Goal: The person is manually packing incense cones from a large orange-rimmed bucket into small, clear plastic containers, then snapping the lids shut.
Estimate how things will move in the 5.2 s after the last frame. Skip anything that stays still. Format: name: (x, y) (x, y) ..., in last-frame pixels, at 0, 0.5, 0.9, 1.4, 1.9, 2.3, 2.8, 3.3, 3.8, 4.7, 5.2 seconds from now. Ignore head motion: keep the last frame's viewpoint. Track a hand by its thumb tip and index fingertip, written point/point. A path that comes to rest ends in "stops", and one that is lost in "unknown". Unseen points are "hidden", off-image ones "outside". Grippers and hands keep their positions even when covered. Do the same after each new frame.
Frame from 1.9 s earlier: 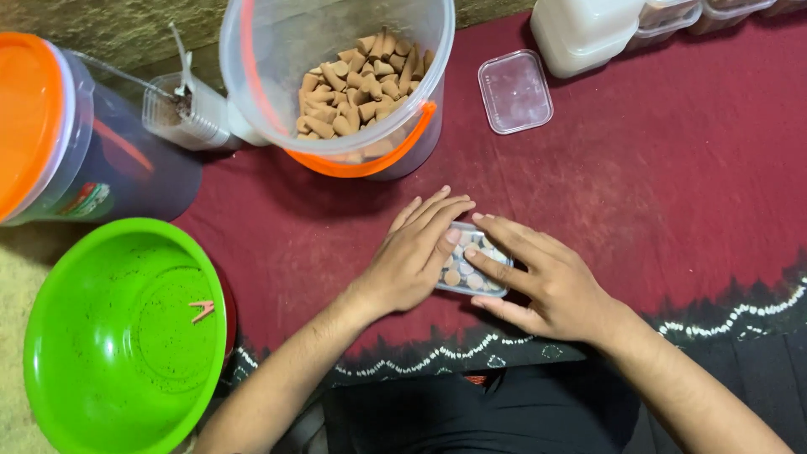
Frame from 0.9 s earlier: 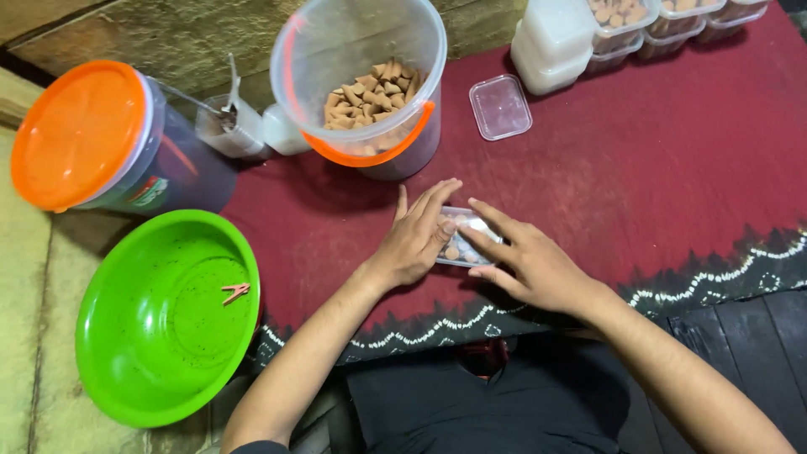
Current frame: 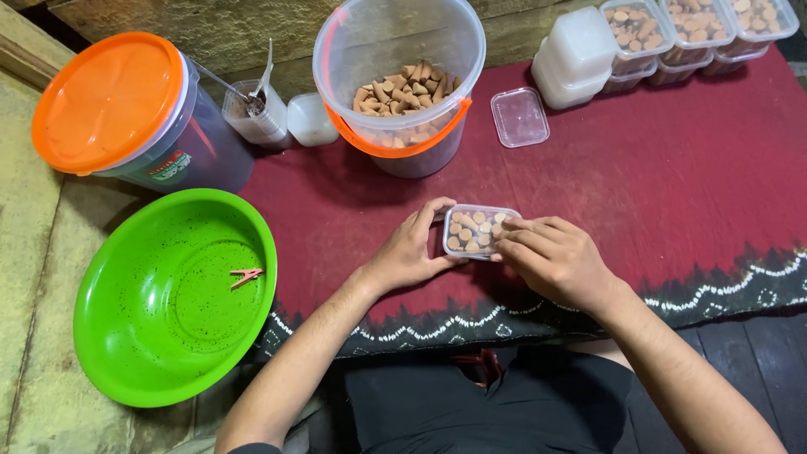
clear plastic container filled with incense cones: (480, 235) (475, 227) (474, 228) (467, 234) (481, 229) (490, 228) (512, 223) (498, 227) (464, 233) (461, 236) (475, 234)
clear plastic lid: (480, 231) (474, 223) (473, 224) (465, 216) (512, 165) (530, 149) (548, 142) (499, 218) (463, 230) (464, 232) (476, 232)
single brown incense cone: hidden hidden hidden hidden (453, 217) (458, 224) (484, 187) hidden hidden hidden hidden
left hand: (460, 263)/(456, 200) (451, 266)/(453, 197) (447, 263)/(452, 201) (455, 265)/(445, 201) (465, 261)/(456, 203) (471, 232)/(458, 220) (478, 198)/(488, 187) (411, 112)/(404, 91) (424, 229)/(423, 214) (443, 241)/(431, 213) (447, 253)/(455, 211)
right hand: (499, 250)/(499, 248) (461, 247)/(457, 244) (455, 251)/(462, 250) (465, 219)/(464, 218) (532, 119)/(525, 138) (552, 104)/(543, 124) (575, 100)/(559, 114) (486, 228)/(490, 219) (452, 272)/(460, 237) (461, 258)/(459, 196) (502, 258)/(494, 214)

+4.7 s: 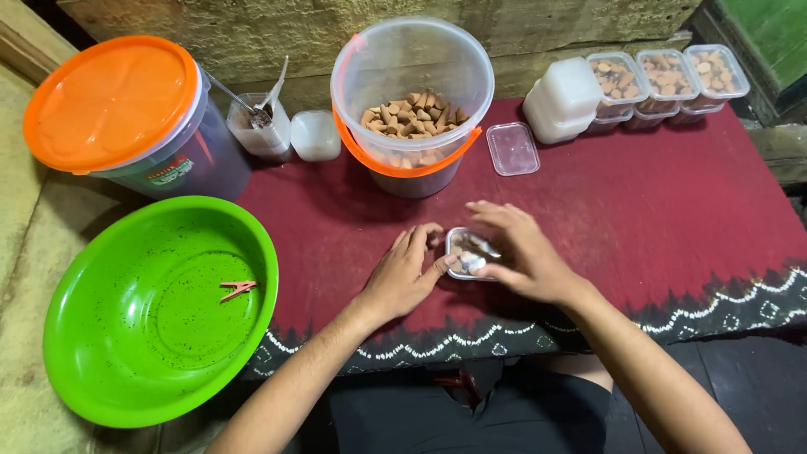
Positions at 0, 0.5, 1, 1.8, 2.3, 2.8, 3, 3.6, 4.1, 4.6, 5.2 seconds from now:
clear plastic container filled with incense cones: (474, 255) (485, 254) (491, 256) (493, 256) (515, 256) (527, 258) (521, 259) (509, 261) (507, 260) (507, 253) (515, 253)
clear plastic lid: (474, 251) (485, 251) (492, 254) (495, 254) (517, 253) (529, 256) (523, 256) (510, 259) (509, 259) (509, 252) (517, 250)
left hand: (455, 259)/(440, 232) (455, 271)/(462, 231) (477, 276)/(474, 222) (490, 284)/(480, 217) (532, 276)/(519, 213) (547, 264)/(543, 227) (543, 264)/(536, 237) (542, 267)/(530, 237) (542, 266)/(530, 233) (537, 261)/(519, 235) (538, 244)/(526, 193)
right hand: (471, 276)/(472, 216) (507, 278)/(501, 235) (513, 283)/(510, 229) (513, 284)/(512, 228) (517, 282)/(521, 229) (583, 245)/(604, 202) (576, 245)/(601, 200) (557, 246)/(579, 204) (559, 245)/(572, 206) (556, 240)/(560, 209) (517, 278)/(523, 257)

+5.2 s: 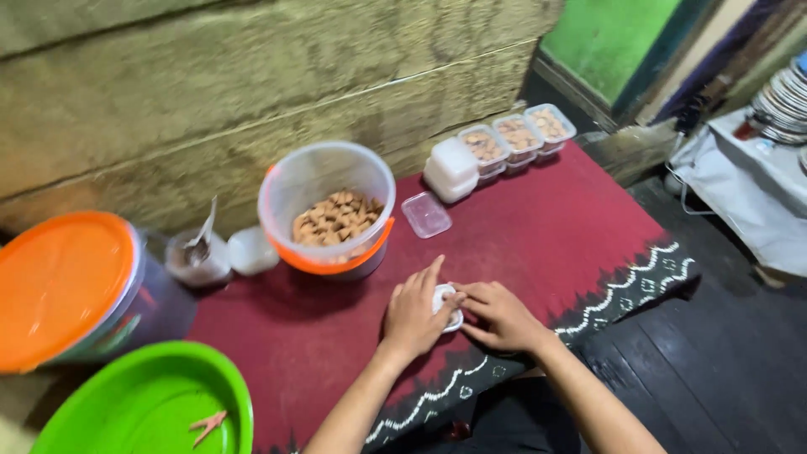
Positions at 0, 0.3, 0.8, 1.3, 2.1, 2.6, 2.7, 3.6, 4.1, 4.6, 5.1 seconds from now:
clear plastic container filled with incense cones: (445, 308) (446, 313) (558, 185) (554, 121) (556, 109) (551, 113) stops
clear plastic lid: (445, 305) (447, 309) (564, 181) (556, 117) (557, 104) stops
empty clear plastic container: (454, 161) (454, 161) (454, 161) (454, 161) (454, 161) (449, 163) (448, 163) (459, 155) (457, 153) (456, 155) (502, 165)
left hand: (460, 295)/(441, 254) (448, 278)/(452, 266) (505, 231)/(505, 224) (553, 255)/(558, 249) (557, 253)/(560, 247) (543, 269)/(546, 258) (540, 267)/(544, 255) (453, 202)/(446, 191) (451, 195)/(449, 184) (457, 191)/(463, 188) (442, 188)/(450, 191)
right hand: (455, 326)/(454, 307) (458, 329)/(452, 295) (560, 196)/(585, 178) (554, 128)/(572, 120) (531, 132)/(558, 101) (439, 172)/(445, 137) (434, 168)/(442, 135) (444, 157)/(448, 131) (451, 156)/(450, 132) (454, 160)/(452, 134) (502, 162)/(507, 132)

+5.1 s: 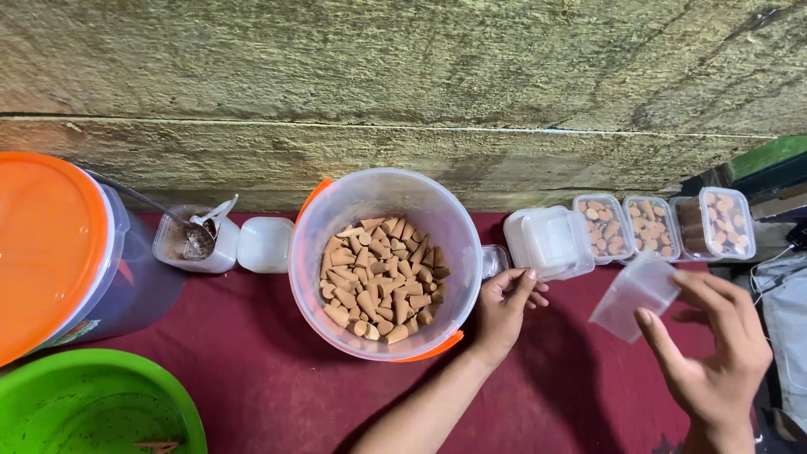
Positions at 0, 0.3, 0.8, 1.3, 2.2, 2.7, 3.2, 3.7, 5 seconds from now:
empty clear plastic container: (636, 296) (613, 379) (553, 398) (503, 421) (420, 407) (441, 411) (429, 406) stops
clear bucket with orange handle: (385, 264) (385, 264) (385, 264) (385, 264) (385, 264) (385, 264) (385, 264) (385, 279) (409, 318)
left hand: (533, 272)/(540, 276) (532, 267)/(532, 277) (537, 271)/(529, 273) outside/(509, 434) outside/(367, 413) outside/(412, 396) (342, 440)/(318, 386) (321, 341)/(293, 266) (364, 435)/(296, 335)
right hand: (645, 307)/(680, 276) (629, 398)/(657, 367) (543, 431)/(575, 403) (507, 443)/(515, 426) outside/(531, 409) unknown

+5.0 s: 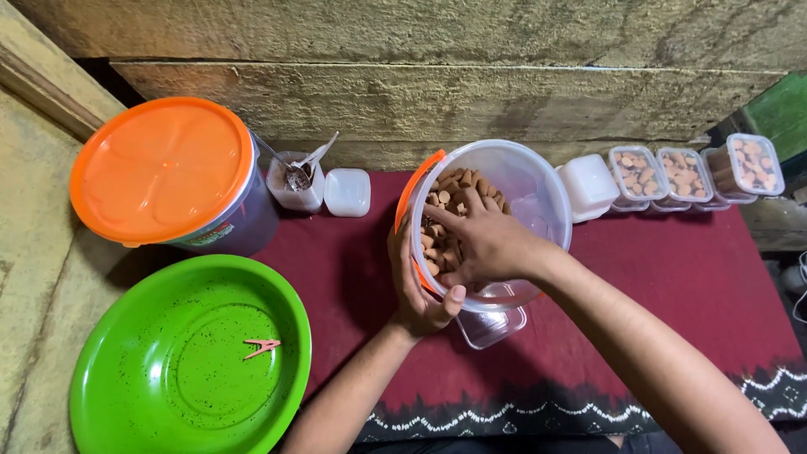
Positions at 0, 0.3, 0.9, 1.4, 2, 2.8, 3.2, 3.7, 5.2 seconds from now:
handful of brown incense cones: hidden hidden hidden hidden (442, 242) (460, 231) (683, 218) (584, 314) (590, 327)
left hand: (462, 295)/(409, 219) (456, 284)/(404, 211) (460, 286)/(405, 215) (462, 284)/(410, 212) (469, 279)/(412, 208) (462, 278)/(405, 212) (463, 283)/(410, 223) (470, 279)/(413, 214) (479, 293)/(422, 226)
right hand: (442, 284)/(424, 203) (437, 281)/(436, 215) (447, 287)/(419, 224) (439, 274)/(421, 230) (446, 266)/(426, 230) (456, 251)/(448, 237) (653, 238)/(660, 225) (581, 320)/(585, 312) (471, 289)/(464, 241)

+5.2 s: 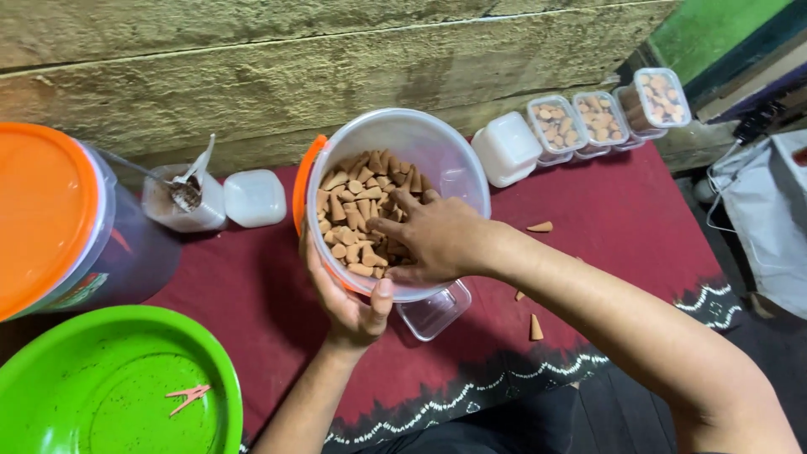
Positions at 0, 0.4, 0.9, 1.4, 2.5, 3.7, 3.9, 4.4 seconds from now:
clear bucket with orange handle: (395, 206) (396, 209) (368, 206) (374, 203) (384, 202) (382, 201) (384, 200) (388, 196)
handful of brown incense cones: hidden hidden hidden (378, 240) (381, 241) (383, 201) (448, 173) (540, 243)
left hand: (392, 285)/(315, 224) (384, 289)/(312, 224) (349, 275)/(283, 210) (374, 273)/(294, 213) (384, 274)/(301, 215) (387, 271)/(300, 218) (383, 272)/(297, 220) (389, 271)/(302, 215)
right hand: (390, 279)/(377, 227) (403, 283)/(381, 230) (358, 280)/(376, 222) (374, 275)/(374, 221) (370, 272)/(373, 234) (384, 229)/(368, 211) (434, 207)/(414, 186) (531, 262)/(527, 240)

